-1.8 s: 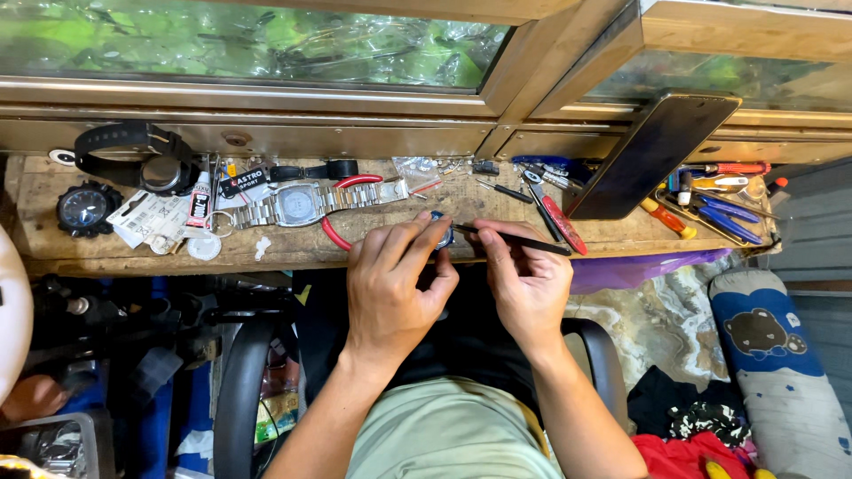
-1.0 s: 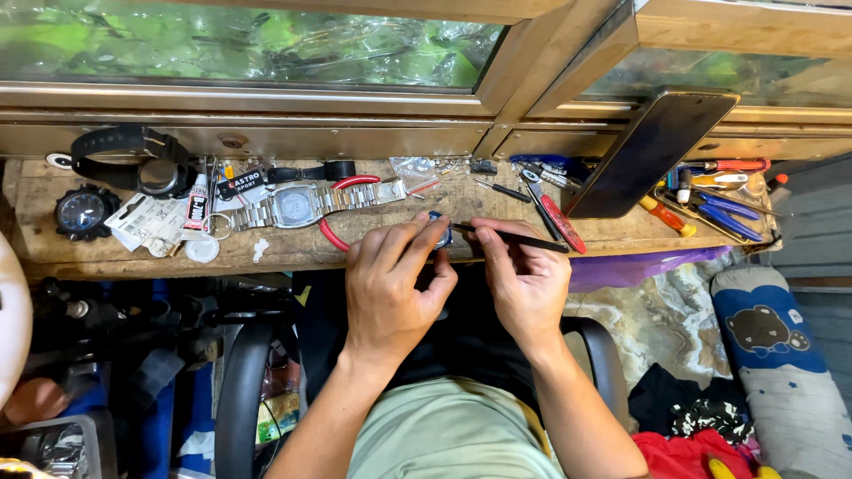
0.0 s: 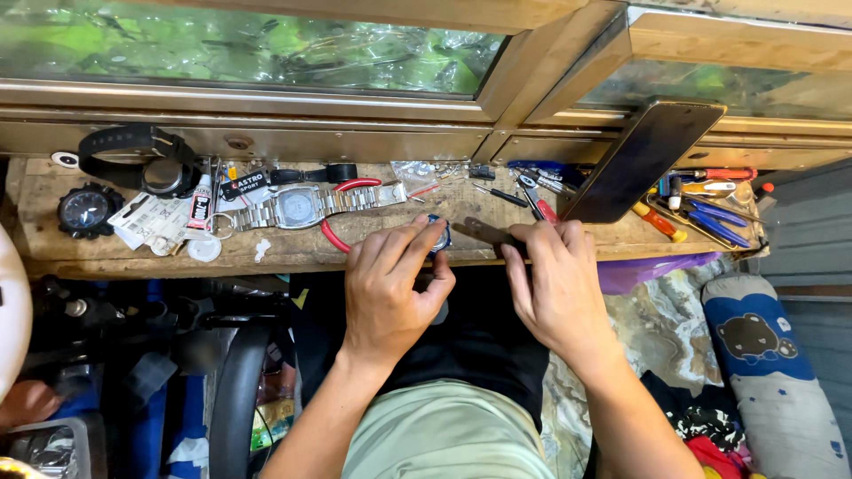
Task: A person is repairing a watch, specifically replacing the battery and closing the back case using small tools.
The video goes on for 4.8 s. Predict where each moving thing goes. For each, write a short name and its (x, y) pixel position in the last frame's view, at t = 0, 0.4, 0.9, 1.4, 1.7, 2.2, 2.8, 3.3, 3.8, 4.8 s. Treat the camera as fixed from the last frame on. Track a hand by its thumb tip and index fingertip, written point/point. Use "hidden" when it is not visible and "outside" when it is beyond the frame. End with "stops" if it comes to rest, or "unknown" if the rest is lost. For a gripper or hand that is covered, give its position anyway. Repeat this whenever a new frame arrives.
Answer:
black tweezers: (490, 234) (493, 228) (506, 226) stops
small black precision screwdriver: (532, 206) (532, 206) (532, 206) (532, 206) (532, 206) (543, 216) (544, 212) (493, 217) (486, 217) (486, 219)
right hand: (507, 246)/(509, 230) (501, 239)/(494, 219) (575, 226)/(571, 212) (551, 238)/(543, 229) (550, 233)/(547, 224) (538, 228)/(541, 225) (540, 217)/(547, 205) (490, 207)/(478, 203) (485, 207)/(474, 209) (466, 212)/(469, 208)

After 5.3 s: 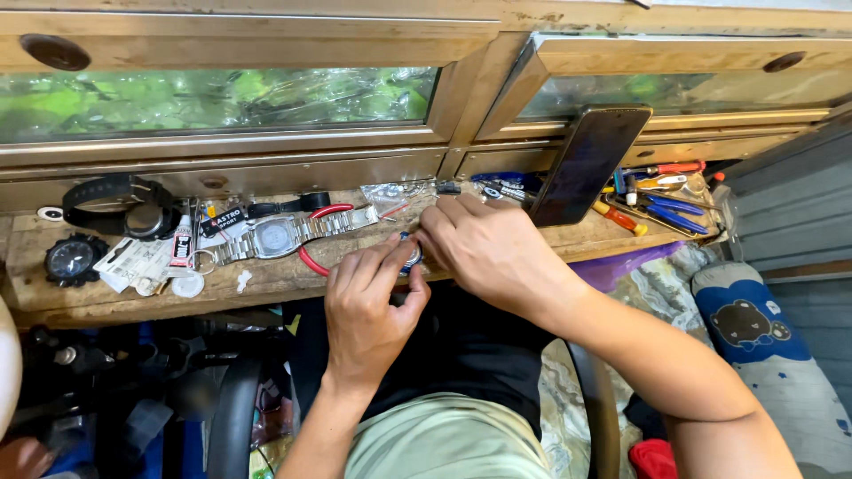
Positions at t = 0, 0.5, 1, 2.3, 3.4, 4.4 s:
right hand: (421, 229)/(438, 230) (427, 231)/(442, 233) (433, 234)/(441, 228) (422, 229)/(438, 223) (437, 224)/(435, 232) (432, 234)/(456, 238)

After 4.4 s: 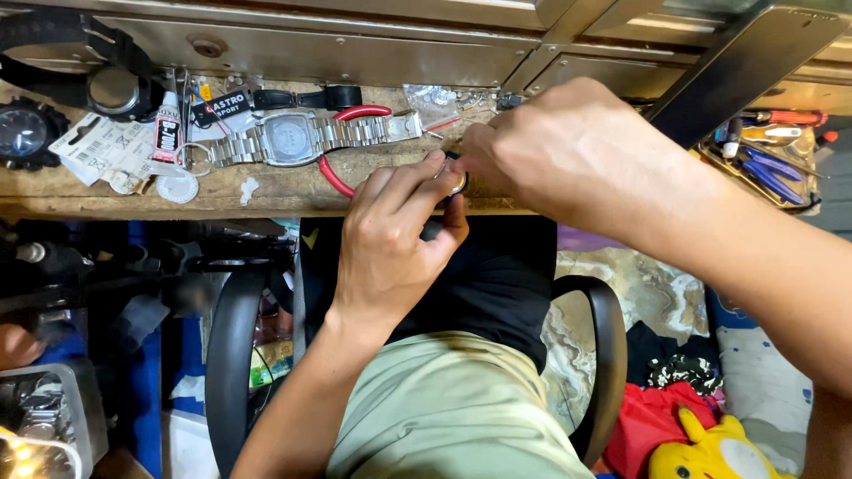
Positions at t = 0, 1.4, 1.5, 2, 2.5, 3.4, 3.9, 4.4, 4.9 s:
black tweezers: hidden (524, 159) (524, 159) (531, 160) (636, 167) (579, 141) (583, 138) (560, 147) (552, 140)
small black precision screwdriver: hidden hidden hidden hidden (630, 208) (582, 180) (583, 180) (567, 187) (558, 184)
small blue watch: (451, 177) (454, 162) stops
left hand: (450, 194)/(459, 177) (451, 185)/(458, 156) (454, 185)/(459, 151) (458, 188)/(462, 155) (456, 188)/(461, 152) (452, 182)/(456, 150) (449, 184)/(463, 144) (446, 188)/(467, 145) (449, 187)/(456, 140)
right hand: (485, 161)/(515, 170) (631, 186)/(629, 184) (624, 190)/(606, 188) (548, 182)/(545, 162) (600, 178)/(615, 167) (540, 147)/(540, 138) (533, 142)/(534, 133) (514, 151)/(520, 140) (502, 145)/(509, 133)

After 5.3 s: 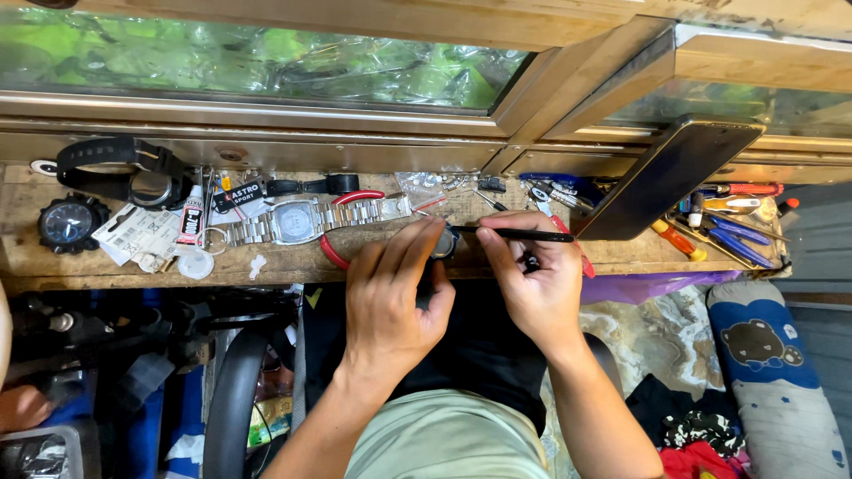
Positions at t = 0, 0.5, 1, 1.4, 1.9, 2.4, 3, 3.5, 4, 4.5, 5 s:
black tweezers: (515, 233) (516, 233) (539, 234) (555, 217) (494, 217) (453, 196) (453, 196) (453, 196) (453, 196) (453, 196) hidden
small black precision screwdriver: (530, 262) (532, 262) (544, 265) hidden hidden hidden (484, 212) (475, 207) (473, 207) (470, 211) (465, 213)
left hand: (434, 265)/(442, 222) (435, 263)/(447, 227) (435, 263)/(447, 228) (433, 265)/(444, 229) (433, 264)/(443, 229) (433, 264)/(440, 232) (435, 263)/(441, 236) stops
right hand: (478, 229)/(482, 218) (478, 229)/(482, 218) (505, 230)/(509, 215) (545, 225)/(529, 192) (492, 226)/(497, 216) (524, 218)/(497, 165) (482, 213)/(469, 199) (471, 210)/(459, 195) (472, 211)/(457, 199) (471, 214)/(459, 202) (455, 217)/(457, 191)

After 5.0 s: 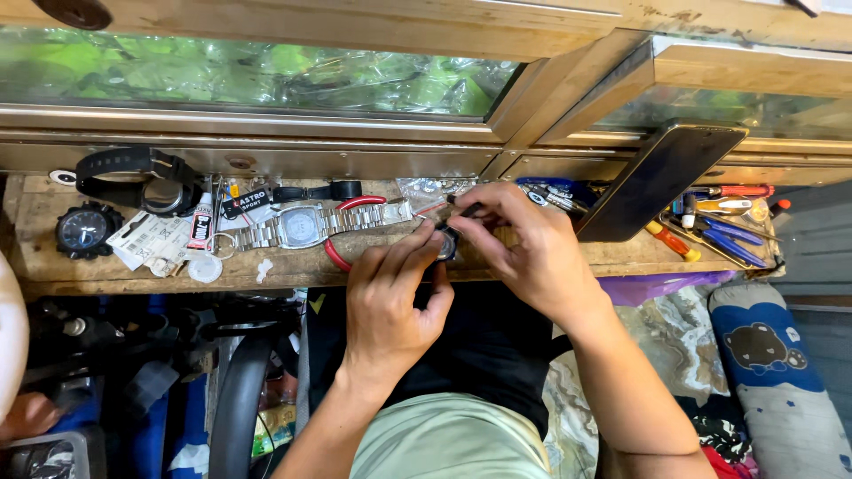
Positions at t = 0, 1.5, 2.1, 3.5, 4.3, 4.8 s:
left hand: (438, 262)/(441, 242) (442, 265)/(444, 243) (443, 266)/(445, 243) (442, 265)/(445, 241) (456, 262)/(440, 237) (462, 264)/(442, 240)
right hand: (455, 219)/(457, 193) (450, 224)/(467, 216) (449, 233)/(476, 223) (456, 213)/(474, 214) (510, 235)/(511, 220) (505, 233)/(507, 217)

